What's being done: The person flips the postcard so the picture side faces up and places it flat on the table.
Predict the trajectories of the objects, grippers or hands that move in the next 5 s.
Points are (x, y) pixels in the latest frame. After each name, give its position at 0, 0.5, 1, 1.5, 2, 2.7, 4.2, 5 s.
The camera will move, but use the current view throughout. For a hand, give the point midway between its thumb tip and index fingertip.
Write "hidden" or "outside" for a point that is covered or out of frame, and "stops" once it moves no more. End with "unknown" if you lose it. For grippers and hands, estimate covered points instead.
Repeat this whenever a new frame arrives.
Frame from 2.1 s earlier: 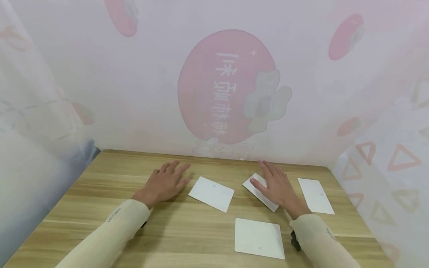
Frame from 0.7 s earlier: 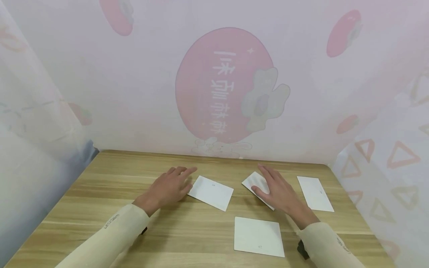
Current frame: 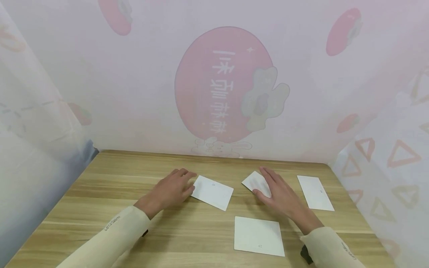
left hand: (187, 180) (190, 185) (195, 189) (201, 194) (207, 198) (214, 201) (224, 210) (230, 219)
right hand: (249, 178) (250, 180) (250, 184) (252, 187) (253, 192) (253, 199) (255, 213) (255, 223)

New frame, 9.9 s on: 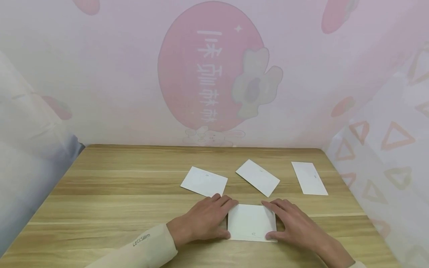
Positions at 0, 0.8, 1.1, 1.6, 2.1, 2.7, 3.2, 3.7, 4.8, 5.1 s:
postcard with white back and green front: (252, 223) (251, 221) (251, 220) (252, 220) (252, 219) (253, 218) (252, 217) stops
left hand: (226, 217) (224, 213) (223, 211) (224, 210) (225, 209) (226, 206) stops
right hand: (255, 217) (254, 215) (255, 214) (255, 211) (258, 209) stops

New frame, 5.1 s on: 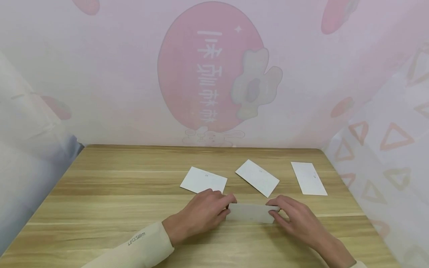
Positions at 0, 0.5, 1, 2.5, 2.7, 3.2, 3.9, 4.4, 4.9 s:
postcard with white back and green front: (252, 214) (252, 212) (251, 213) (249, 215) (249, 216) (250, 219) (250, 223) (249, 224) (248, 226)
left hand: (223, 205) (222, 207) (223, 211) (227, 217) (227, 218) (227, 220) (226, 225) (225, 227) (225, 230)
right hand: (260, 208) (261, 211) (261, 212) (255, 216) (255, 216) (255, 219) (254, 227) (251, 229) (250, 231)

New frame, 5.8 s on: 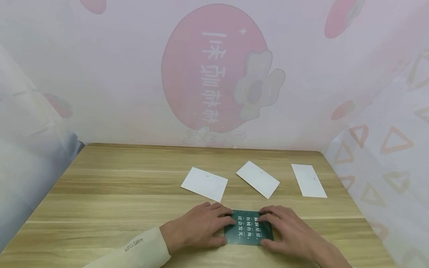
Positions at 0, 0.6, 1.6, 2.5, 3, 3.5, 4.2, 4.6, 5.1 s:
left hand: (223, 229) (217, 221) (205, 211) (197, 202) (193, 196) (188, 192) (184, 186) (182, 181) (180, 177)
right hand: (250, 229) (248, 218) (233, 207) (223, 199) (217, 197) (213, 196) (209, 194) (207, 192) (204, 189)

